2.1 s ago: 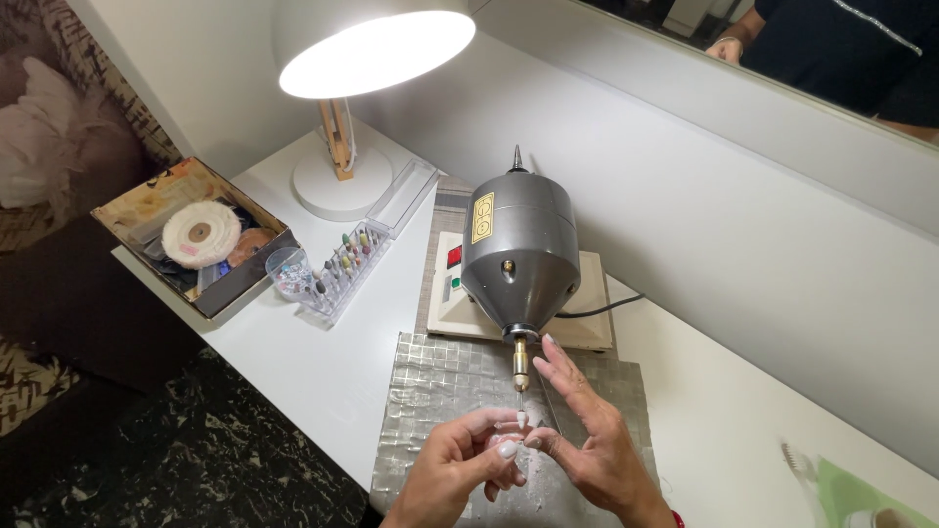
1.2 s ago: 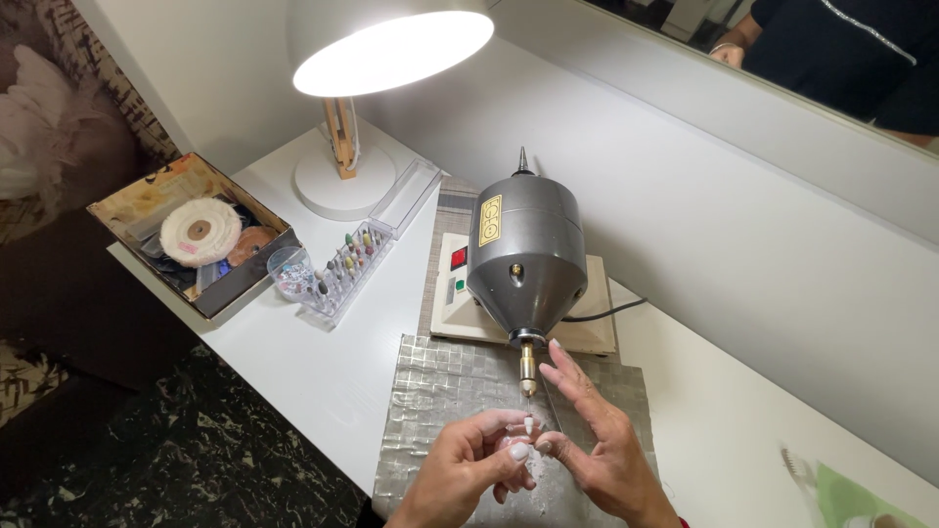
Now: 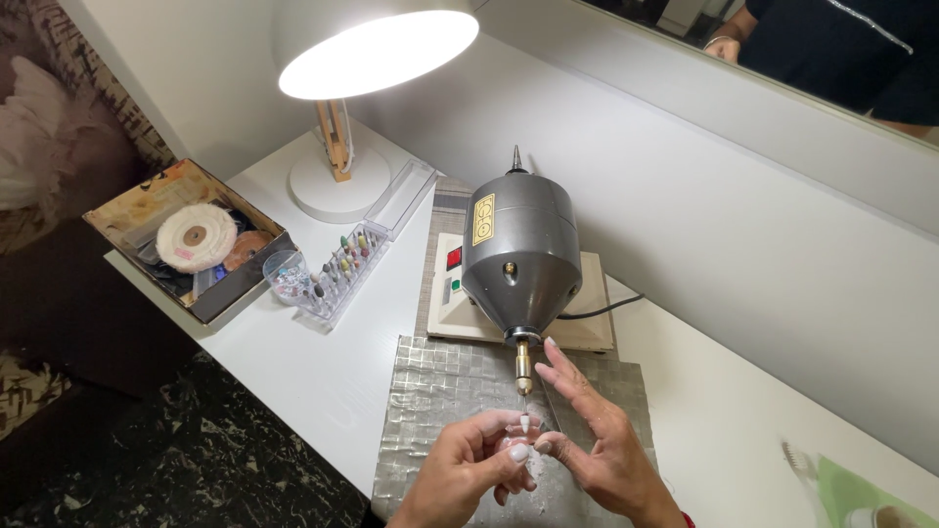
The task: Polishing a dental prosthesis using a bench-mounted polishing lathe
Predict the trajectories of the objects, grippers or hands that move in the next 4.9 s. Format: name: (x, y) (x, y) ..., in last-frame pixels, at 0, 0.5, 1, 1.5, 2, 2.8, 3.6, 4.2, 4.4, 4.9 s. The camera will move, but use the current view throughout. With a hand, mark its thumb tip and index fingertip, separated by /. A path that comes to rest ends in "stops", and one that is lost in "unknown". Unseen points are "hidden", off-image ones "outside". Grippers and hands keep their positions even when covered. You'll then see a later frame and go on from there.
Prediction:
left hand: (526, 449)/(541, 428) (535, 455)/(548, 428) (524, 448)/(537, 428) (511, 449)/(524, 420) (529, 452)/(542, 426) (523, 447)/(535, 430) (525, 443)/(539, 418) (528, 445)/(541, 422) (523, 445)/(535, 426) (511, 447)/(523, 421)

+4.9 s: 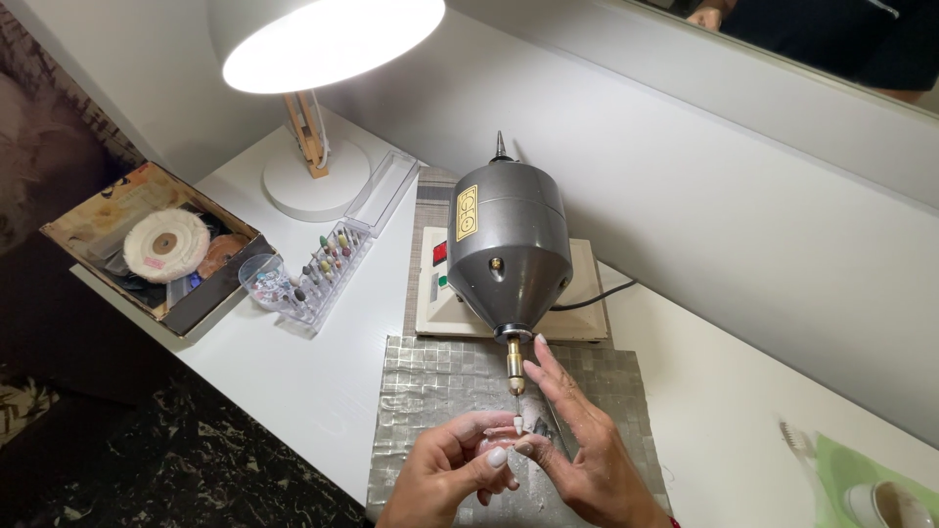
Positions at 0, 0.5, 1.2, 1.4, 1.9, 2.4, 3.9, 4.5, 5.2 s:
pink dental prosthesis: (500, 440) (514, 433) (499, 434) (513, 433) (504, 433) (515, 450) (523, 454) (509, 451) (513, 441)
left hand: (505, 451)/(518, 421) (520, 448)/(532, 422) (501, 447)/(514, 420) (523, 445)/(534, 416) (509, 445)/(518, 417) (515, 455)/(528, 423) (521, 463)/(529, 421) (506, 450)/(517, 422) (518, 441)/(529, 433)
right hand: (518, 439)/(526, 364) (533, 430)/(532, 361) (518, 432)/(526, 362) (532, 430)/(531, 361) (526, 430)/(528, 363) (532, 433)/(529, 368) (545, 422)/(534, 364) (515, 437)/(528, 363) (525, 432)/(530, 364)

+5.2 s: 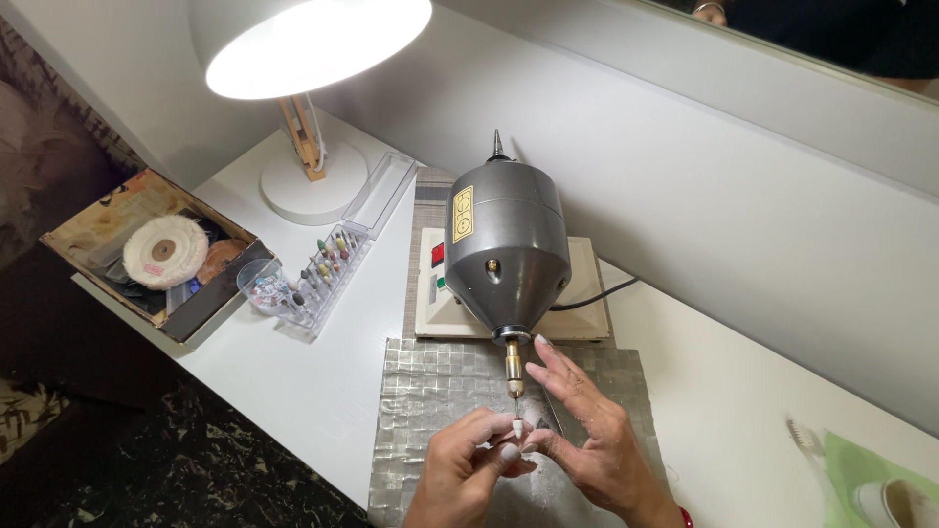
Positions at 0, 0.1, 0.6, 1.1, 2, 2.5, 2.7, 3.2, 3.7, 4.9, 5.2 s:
left hand: (517, 444)/(528, 437) (516, 444)/(527, 437) (520, 432)/(520, 432) (512, 428)/(517, 432) (523, 451)/(537, 436) (512, 444)/(526, 436) (518, 455)/(532, 415) (519, 448)/(536, 417) (522, 449)/(535, 433) (531, 449)/(536, 453) (521, 450)/(538, 428)

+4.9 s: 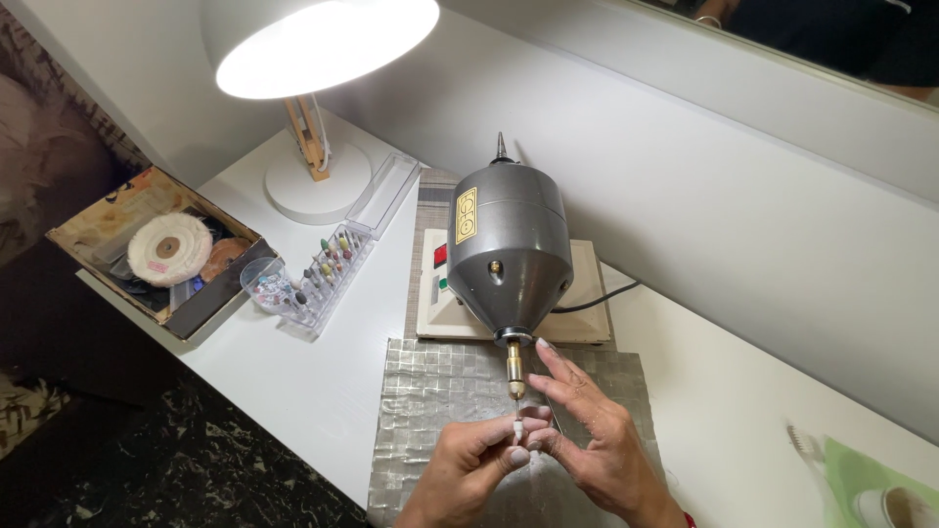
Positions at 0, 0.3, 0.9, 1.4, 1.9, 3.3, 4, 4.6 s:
left hand: (531, 450)/(536, 454) (521, 451)/(538, 429) (528, 454)/(544, 436) (521, 455)/(536, 432) (528, 453)/(544, 435) (515, 434)/(552, 432) stops
right hand: (529, 433)/(529, 378) (525, 433)/(527, 379) (525, 436)/(528, 381) (522, 435)/(529, 382) (528, 433)/(529, 382) (539, 438)/(531, 386) (545, 465)/(543, 442) (544, 461)/(536, 430)

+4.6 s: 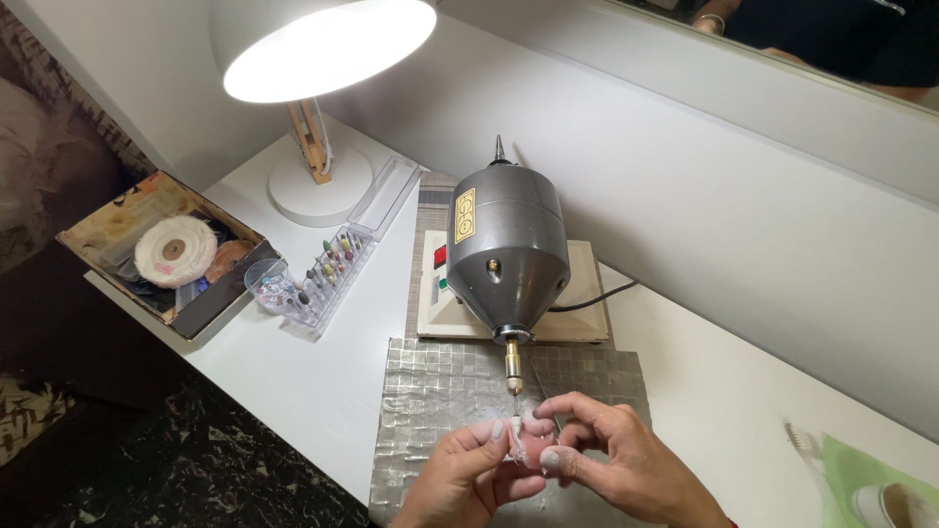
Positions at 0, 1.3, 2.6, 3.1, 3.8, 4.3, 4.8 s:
left hand: (512, 430)/(546, 426) (509, 408)/(547, 427) (515, 421)/(546, 440) (512, 416)/(541, 435) (512, 406)/(539, 429) (514, 429)/(541, 447) (512, 421)/(539, 436)
right hand: (541, 454)/(534, 425) (549, 450)/(536, 440) (549, 469)/(540, 455) (549, 464)/(537, 444) (545, 450)/(531, 438) (548, 479)/(539, 462) (539, 474)/(532, 453)

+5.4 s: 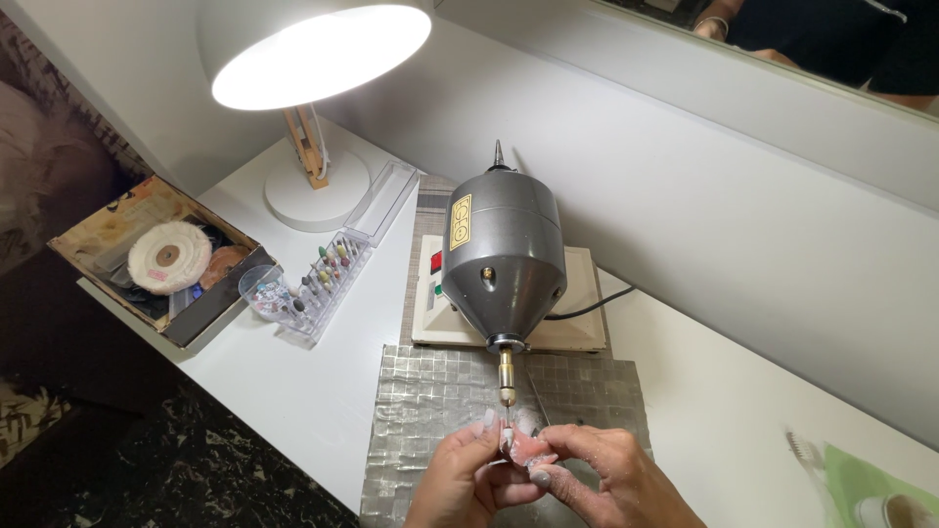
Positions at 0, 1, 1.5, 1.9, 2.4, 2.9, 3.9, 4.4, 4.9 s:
left hand: (507, 417)/(529, 442) (507, 429)/(538, 456) (504, 427)/(533, 454) (505, 428)/(536, 454) (505, 424)/(532, 445) (503, 423)/(530, 445) (497, 427)/(532, 428) (503, 432)/(520, 445) (498, 454)/(507, 430)
right hand: (536, 468)/(521, 454) (535, 492)/(527, 467) (534, 489)/(524, 459) (534, 489)/(525, 460) (534, 475)/(522, 457) (540, 475)/(528, 452) (547, 466)/(534, 436) (535, 483)/(529, 466) (538, 487)/(537, 472)

